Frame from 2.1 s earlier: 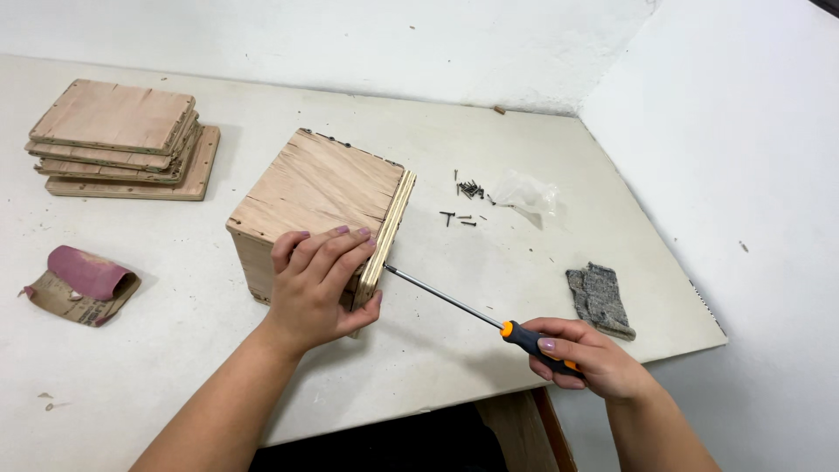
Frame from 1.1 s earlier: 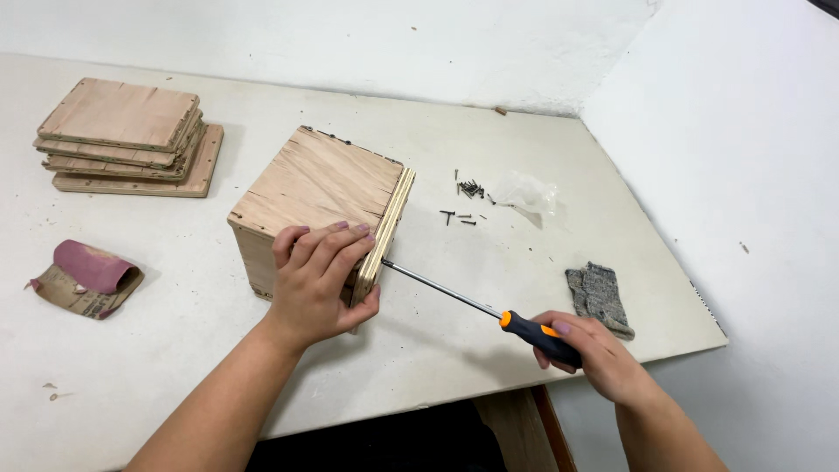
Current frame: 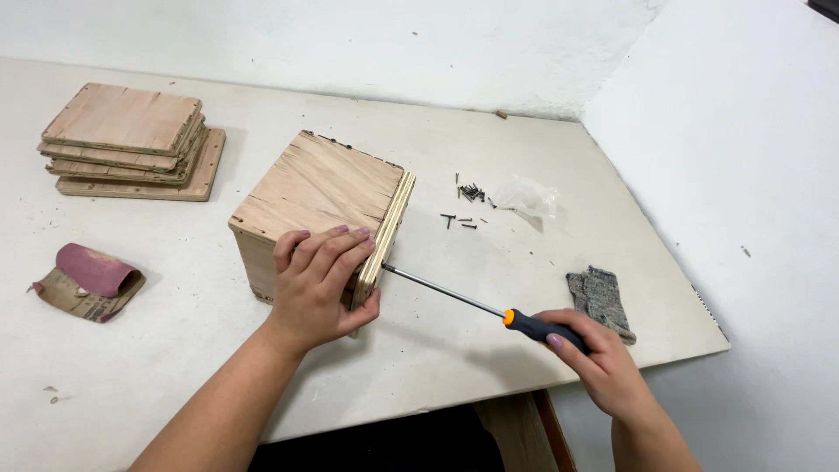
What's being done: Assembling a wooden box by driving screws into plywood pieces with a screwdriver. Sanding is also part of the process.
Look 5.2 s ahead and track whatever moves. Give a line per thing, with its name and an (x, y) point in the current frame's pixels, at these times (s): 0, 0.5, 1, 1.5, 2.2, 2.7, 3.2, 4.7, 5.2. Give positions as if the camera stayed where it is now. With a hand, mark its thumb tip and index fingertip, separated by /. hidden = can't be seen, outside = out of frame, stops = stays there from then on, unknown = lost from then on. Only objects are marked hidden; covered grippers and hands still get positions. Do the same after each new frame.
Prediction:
black and orange screwdriver: (510, 317) (502, 286) (491, 261) (498, 249) (488, 258) (504, 233) (485, 235) (493, 236) (501, 231)
plywood box: (320, 218) (330, 192) (338, 166) (338, 147) (342, 147) (341, 160) (344, 163) (341, 159) (338, 158)
small dark screw: (385, 266) (385, 234) (383, 215) (385, 209) (392, 190) hidden hidden (448, 231) (448, 231)
left hand: (376, 283)/(372, 245) (376, 248)/(375, 211) (378, 222)/(375, 186) (381, 212)/(377, 177) (383, 197)/(389, 176) (385, 198)/(382, 198) (388, 196)/(389, 199) (415, 224)/(417, 208) (385, 215)/(390, 190)
right hand: (552, 337)/(535, 326) (549, 295)/(527, 294) (534, 262)/(515, 261) (543, 263)/(539, 240) (514, 266)/(504, 257) (526, 246)/(521, 238) (513, 244)/(502, 240) (523, 244)/(515, 241) (529, 241)/(526, 235)

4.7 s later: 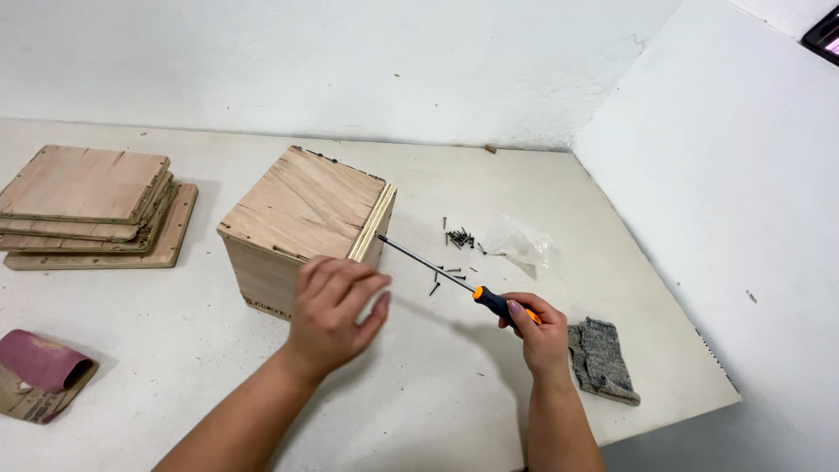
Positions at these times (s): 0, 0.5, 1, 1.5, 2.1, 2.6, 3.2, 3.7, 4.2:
black and orange screwdriver: (480, 294) (487, 292) (496, 282) (490, 286) (493, 285) (496, 289) stops
left hand: (389, 298)/(390, 282) (358, 285)/(361, 261) stops
right hand: (512, 303)/(503, 299) (517, 303)/(514, 295) (533, 288)/(526, 285) (522, 294)/(512, 308) (520, 293)/(522, 310) (518, 307)/(522, 282) (521, 299)/(511, 293) (521, 297)/(505, 302) (519, 296)/(502, 302)

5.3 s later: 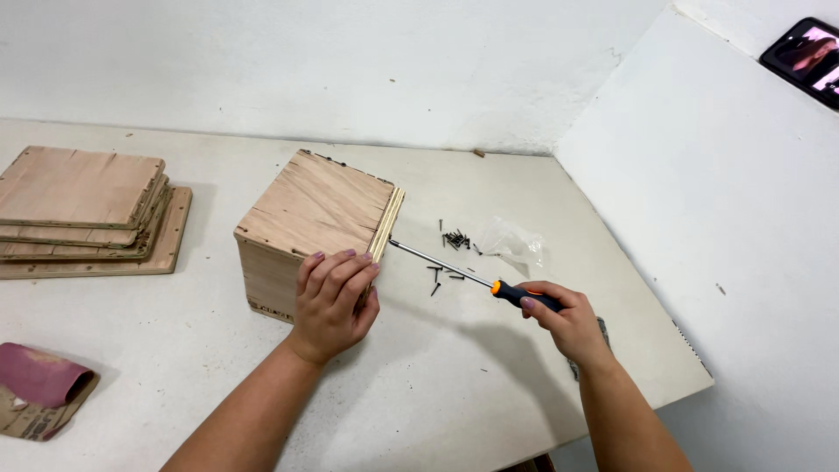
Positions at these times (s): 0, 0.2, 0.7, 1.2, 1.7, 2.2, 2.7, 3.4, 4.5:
right hand: (524, 299)/(517, 289) (529, 298)/(522, 290) (526, 293)/(514, 293) (521, 292)/(516, 284) (521, 297)/(510, 312) (521, 297)/(517, 307) (514, 300)/(526, 295) (515, 293)/(512, 315) (519, 301)/(531, 280)

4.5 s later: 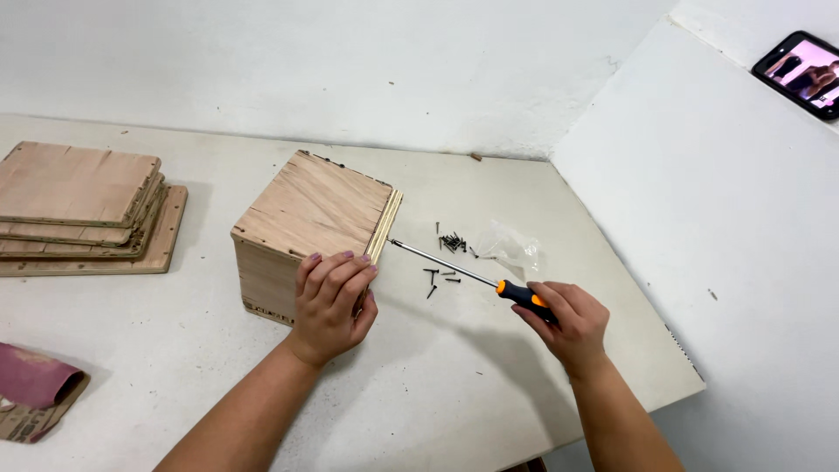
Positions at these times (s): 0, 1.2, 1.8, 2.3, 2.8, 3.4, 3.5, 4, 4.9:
black and orange screwdriver: (502, 287) (501, 288) (507, 280) (508, 281) (507, 286) (506, 287) (513, 286) (499, 299) (406, 335)
right hand: (516, 305)/(528, 284) (520, 304)/(522, 292) (525, 297)/(540, 279) (529, 298)/(540, 276) (526, 309)/(537, 286) (537, 300)/(532, 295) (534, 304)/(543, 287) (517, 323)/(520, 302) (390, 238)/(387, 257)

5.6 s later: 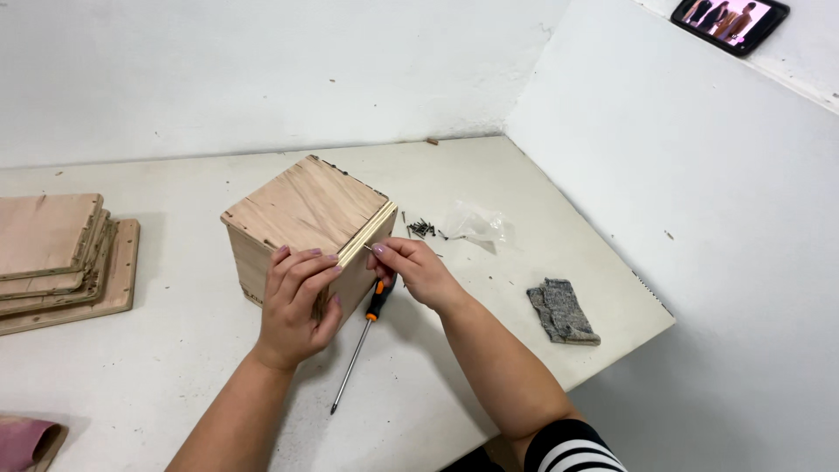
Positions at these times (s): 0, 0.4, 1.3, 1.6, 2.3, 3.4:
right hand: (375, 247)/(371, 268) (371, 253)/(379, 255) (376, 257)/(386, 255) (374, 250)/(378, 260) (377, 249)/(378, 268) (390, 271)/(396, 262)

